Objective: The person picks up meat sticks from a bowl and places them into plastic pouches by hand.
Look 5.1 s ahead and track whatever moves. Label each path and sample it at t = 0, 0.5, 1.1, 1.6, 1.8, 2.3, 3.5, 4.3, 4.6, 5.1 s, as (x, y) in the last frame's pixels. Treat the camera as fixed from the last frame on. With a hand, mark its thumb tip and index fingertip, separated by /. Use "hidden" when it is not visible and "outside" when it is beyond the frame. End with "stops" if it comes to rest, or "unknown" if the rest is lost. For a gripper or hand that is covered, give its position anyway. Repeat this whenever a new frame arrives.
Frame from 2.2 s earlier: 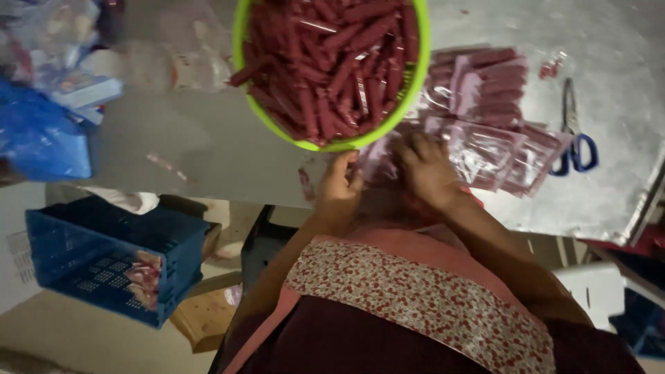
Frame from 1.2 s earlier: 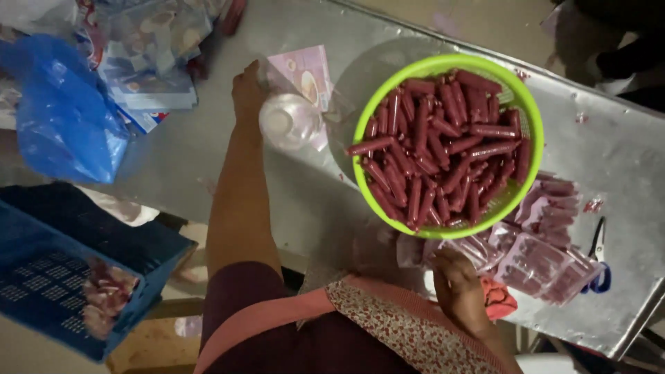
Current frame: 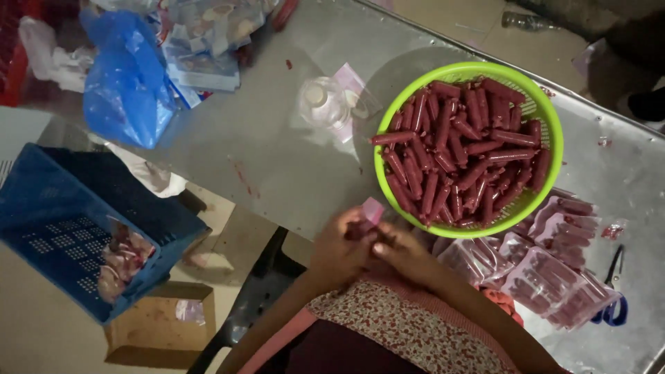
pink and clear plastic pouch: (371, 214) (429, 255) (550, 250) (519, 256) (517, 256) (507, 256) (553, 240) (508, 185) (508, 173) (524, 187)
bunch of red meat sticks: hidden hidden hidden hidden hidden hidden (452, 156) (459, 188) (486, 226) (481, 220)
left hand: (372, 234)/(363, 210) (433, 263)/(426, 236) (446, 199)/(442, 175) (466, 183)/(444, 136) (466, 173)/(446, 133) (455, 197)/(453, 142) (452, 173)/(454, 133) (462, 184)/(479, 149) (497, 217)/(516, 189) (497, 210)/(513, 194)
right hand: (369, 248)/(365, 230) (425, 248)/(431, 250) (588, 259)/(598, 254) (547, 257)/(544, 255) (542, 255)/(541, 256) (528, 254)/(528, 254) (595, 249)/(599, 244) (536, 184)/(532, 177) (520, 183)/(517, 173) (540, 195)/(531, 186)

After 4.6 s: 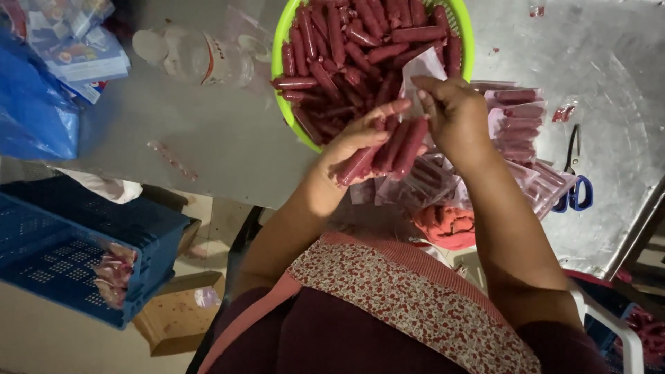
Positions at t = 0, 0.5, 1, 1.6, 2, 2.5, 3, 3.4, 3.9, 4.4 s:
pink and clear plastic pouch: (423, 83) (442, 93) (440, 96) (427, 112) (431, 122) (421, 123) (414, 146) (402, 155) (403, 164) (406, 162)
bunch of red meat sticks: (387, 149) (386, 143) (413, 123) (413, 128) (426, 129) (416, 128) (408, 147) (396, 154) (401, 165) (401, 163)
left hand: (390, 136)/(412, 100) (394, 128)/(416, 105) (417, 141)/(416, 100) (406, 129)/(419, 110) (405, 114)/(427, 91) (414, 129)/(430, 87) (393, 159)/(414, 90) (383, 172)/(409, 103) (387, 178)/(405, 132) (394, 168)/(409, 120)
right hand: (419, 91)/(413, 80) (438, 98)/(428, 91) (430, 108)/(424, 104) (432, 119)/(422, 112) (485, 106)/(442, 80) (437, 112)/(427, 115) (423, 130)/(424, 125) (414, 144)/(411, 128) (464, 130)/(397, 132) (421, 153)/(392, 155)

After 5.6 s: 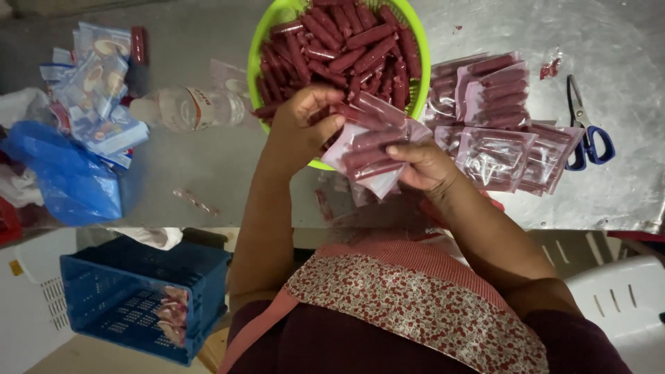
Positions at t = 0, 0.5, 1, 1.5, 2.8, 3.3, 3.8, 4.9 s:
pink and clear plastic pouch: (374, 143) (361, 135) (349, 131) (342, 129) (351, 180) (356, 198) (365, 212) (333, 182)
bunch of red meat sticks: (371, 140) (353, 130) (346, 133) (342, 129) (352, 177) (356, 198) (365, 212) (336, 181)
left hand: (344, 120)/(338, 94) (293, 114)/(291, 97) (328, 135)/(324, 118) (332, 142)/(323, 122) (333, 173)/(335, 171) (350, 203)/(314, 176) (341, 194)/(335, 194) (308, 205)/(284, 173)
right hand: (388, 146)/(364, 111) (374, 119)/(338, 111) (356, 133)/(350, 111) (369, 115)/(343, 105) (413, 157)/(359, 149) (367, 182)/(356, 179) (367, 206)/(346, 192) (342, 186)/(335, 161)

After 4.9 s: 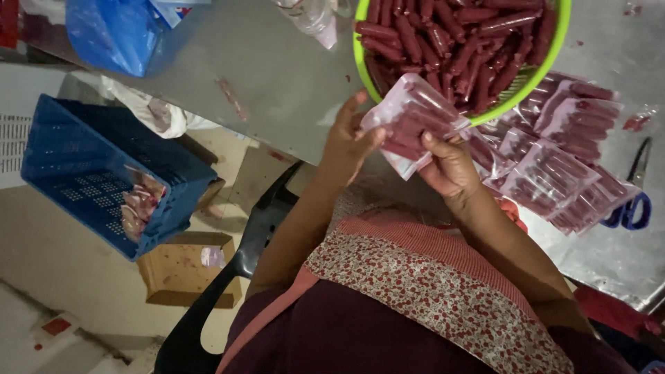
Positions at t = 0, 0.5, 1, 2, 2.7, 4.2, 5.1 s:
pink and clear plastic pouch: (414, 125) (399, 107) (399, 90) (453, 105) (487, 192) (612, 139) (612, 139)
clear plastic water bottle: (310, 12) (310, 12) (310, 12) (310, 12) (310, 12) (310, 12) outside
bunch of red meat sticks: (417, 125) (403, 108) (401, 94) (450, 110) (475, 191) (613, 140) (613, 140)
left hand: (388, 132)/(365, 95) (387, 126)/(371, 98) (383, 102)/(370, 67) (429, 94)/(437, 60) (505, 172)/(504, 174) (307, 109)/(310, 88) outside
right hand: (419, 133)/(421, 107) (411, 102)/(409, 84) (412, 105)/(415, 84) (522, 107)/(478, 78) (579, 191)/(527, 156) (530, 156)/(538, 143) (318, 41)/(317, 37)

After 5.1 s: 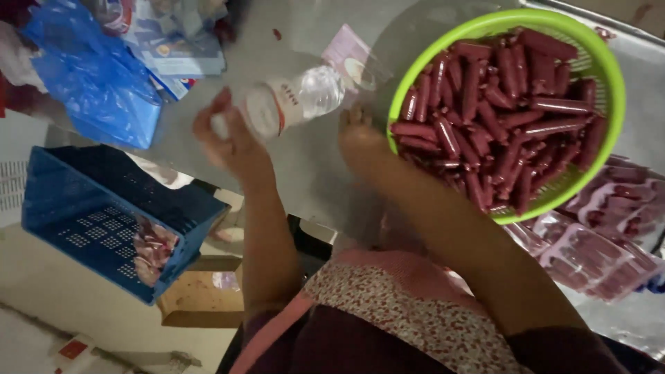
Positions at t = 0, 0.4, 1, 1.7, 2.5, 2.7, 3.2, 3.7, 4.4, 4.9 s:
pink and clear plastic pouch: (355, 62) (342, 64) (336, 69) (586, 148) (584, 284) (605, 291) (586, 295) (626, 288) (574, 244) (521, 200)
clear plastic water bottle: (283, 102) (242, 124) (261, 121) (303, 78) (299, 83) stops
bunch of red meat sticks: hidden hidden hidden hidden hidden hidden hidden (496, 152) (485, 173) (497, 203)
left hand: (227, 109)/(213, 106) (240, 136)/(203, 127) (267, 116)/(237, 103) (284, 55)/(270, 45) (571, 301)/(568, 292) (571, 300)/(575, 288) (542, 205)/(526, 164) (496, 177)/(508, 151) (501, 183)/(493, 151) (500, 229)/(509, 192)
right hand: (349, 123)/(347, 119) (343, 97)/(346, 78) (340, 98)/(339, 100) (597, 155)/(603, 163) (584, 284)/(578, 287) (620, 287)/(635, 276) (598, 294)/(630, 279) (637, 282)/(649, 276) (598, 221)/(600, 205) (531, 164)/(529, 153)

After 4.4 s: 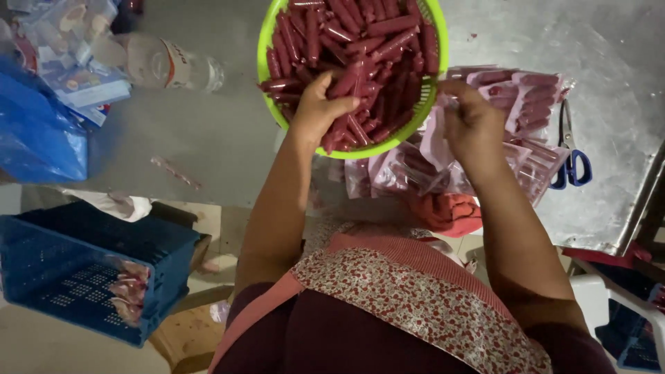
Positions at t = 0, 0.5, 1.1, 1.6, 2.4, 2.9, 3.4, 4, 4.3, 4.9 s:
pink and clear plastic pouch: (436, 135) (391, 115) (379, 80) (363, 82) (371, 81) (371, 80) (370, 85) (372, 90) (374, 106) (357, 136)
bunch of red meat sticks: (348, 99) (349, 115) (356, 116) (358, 95) (371, 88) (370, 89) (368, 90) (373, 97) (373, 112) (358, 138)
left hand: (359, 101)/(351, 79) (359, 137)/(356, 102) (360, 135)/(362, 99) (345, 87)/(342, 67) (310, 37)/(311, 30) (355, 76)/(355, 69) (353, 93)/(357, 65) (352, 128)/(361, 81) (349, 129)/(362, 91) (332, 146)/(338, 130)
right hand: (449, 108)/(437, 90) (383, 79)/(379, 70) (349, 84)/(348, 84) (361, 61)/(352, 68) (385, 61)/(377, 57) (376, 61)/(369, 53) (412, 65)/outside (407, 90)/(404, 111) (391, 122)/(393, 110) (364, 138)/(347, 113)

